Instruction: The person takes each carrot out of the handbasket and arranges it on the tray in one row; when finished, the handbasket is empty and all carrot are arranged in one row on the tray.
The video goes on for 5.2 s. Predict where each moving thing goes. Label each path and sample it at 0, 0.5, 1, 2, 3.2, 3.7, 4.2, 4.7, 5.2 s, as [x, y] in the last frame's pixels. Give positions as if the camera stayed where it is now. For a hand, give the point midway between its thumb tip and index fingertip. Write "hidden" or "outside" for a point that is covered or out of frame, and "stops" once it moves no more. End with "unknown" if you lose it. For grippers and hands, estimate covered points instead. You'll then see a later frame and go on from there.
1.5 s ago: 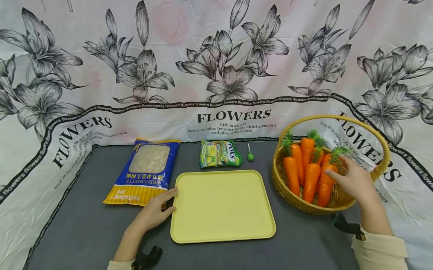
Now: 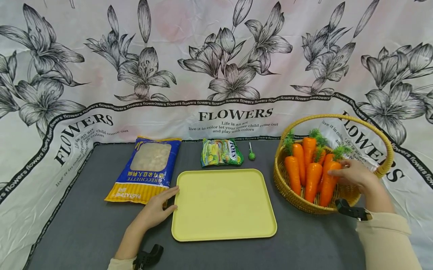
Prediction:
orange carrot with green top: [329, 183] [328, 176] [327, 173] [243, 194] [192, 207] [187, 209] stops
right hand: [336, 166] [339, 157] [337, 154] [250, 176] [195, 188] [189, 191] [193, 188] [220, 176] [264, 167]

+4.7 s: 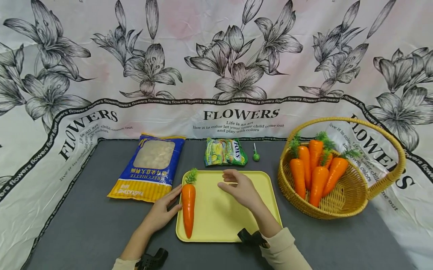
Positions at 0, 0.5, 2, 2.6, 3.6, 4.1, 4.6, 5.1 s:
orange carrot with green top: [335, 174] [335, 174] [334, 175] [335, 175] [338, 176] [333, 177] [327, 179] [320, 180]
right hand: [224, 176] [270, 169] [348, 161] stops

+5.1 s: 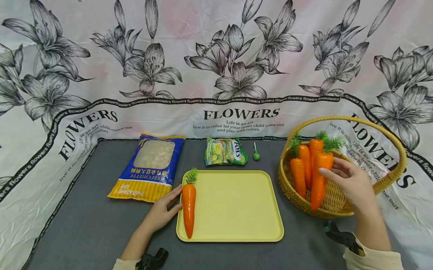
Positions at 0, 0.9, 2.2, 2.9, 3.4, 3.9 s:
orange carrot with green top: [320, 180] [242, 190] [204, 205] stops
right hand: [326, 163] [244, 172] [207, 188] [208, 190] [217, 182] [235, 172]

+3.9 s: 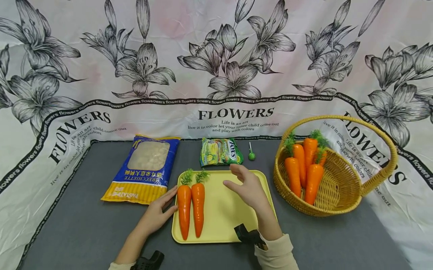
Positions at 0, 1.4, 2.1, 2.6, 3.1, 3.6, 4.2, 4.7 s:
orange carrot with green top: [313, 183] [313, 183] [313, 183] [313, 183] [312, 182] [314, 181] [318, 175] [296, 189]
right hand: [230, 172] [320, 158] [321, 165] [319, 167] [317, 169] [319, 166] [324, 156] [304, 168]

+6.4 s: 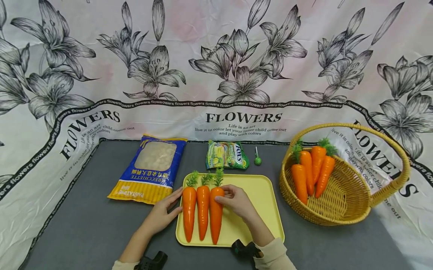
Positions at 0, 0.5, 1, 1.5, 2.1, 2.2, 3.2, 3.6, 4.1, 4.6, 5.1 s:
orange carrot with green top: [325, 175] [325, 175] [325, 175] [325, 175] [325, 175] [325, 175] [325, 175] [325, 175] [328, 172] [329, 174] [336, 176]
right hand: [220, 192] [221, 195] [226, 193] [239, 184] [276, 170] [284, 168] [335, 156] [331, 160] [331, 163] [331, 162] [335, 164]

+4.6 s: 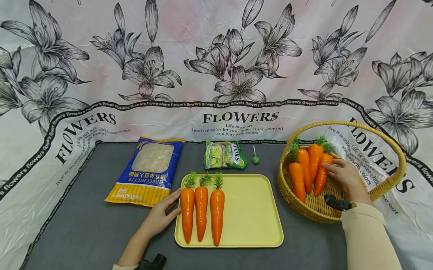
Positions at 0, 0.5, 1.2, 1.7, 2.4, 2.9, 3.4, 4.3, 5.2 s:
orange carrot with green top: [323, 173] [326, 174] [329, 171] [331, 170] [329, 168] [319, 173] [294, 183] [243, 207] [230, 215]
right hand: [328, 160] [332, 161] [336, 157] [337, 155] [337, 152] [328, 157] [304, 168] [246, 188] [233, 197]

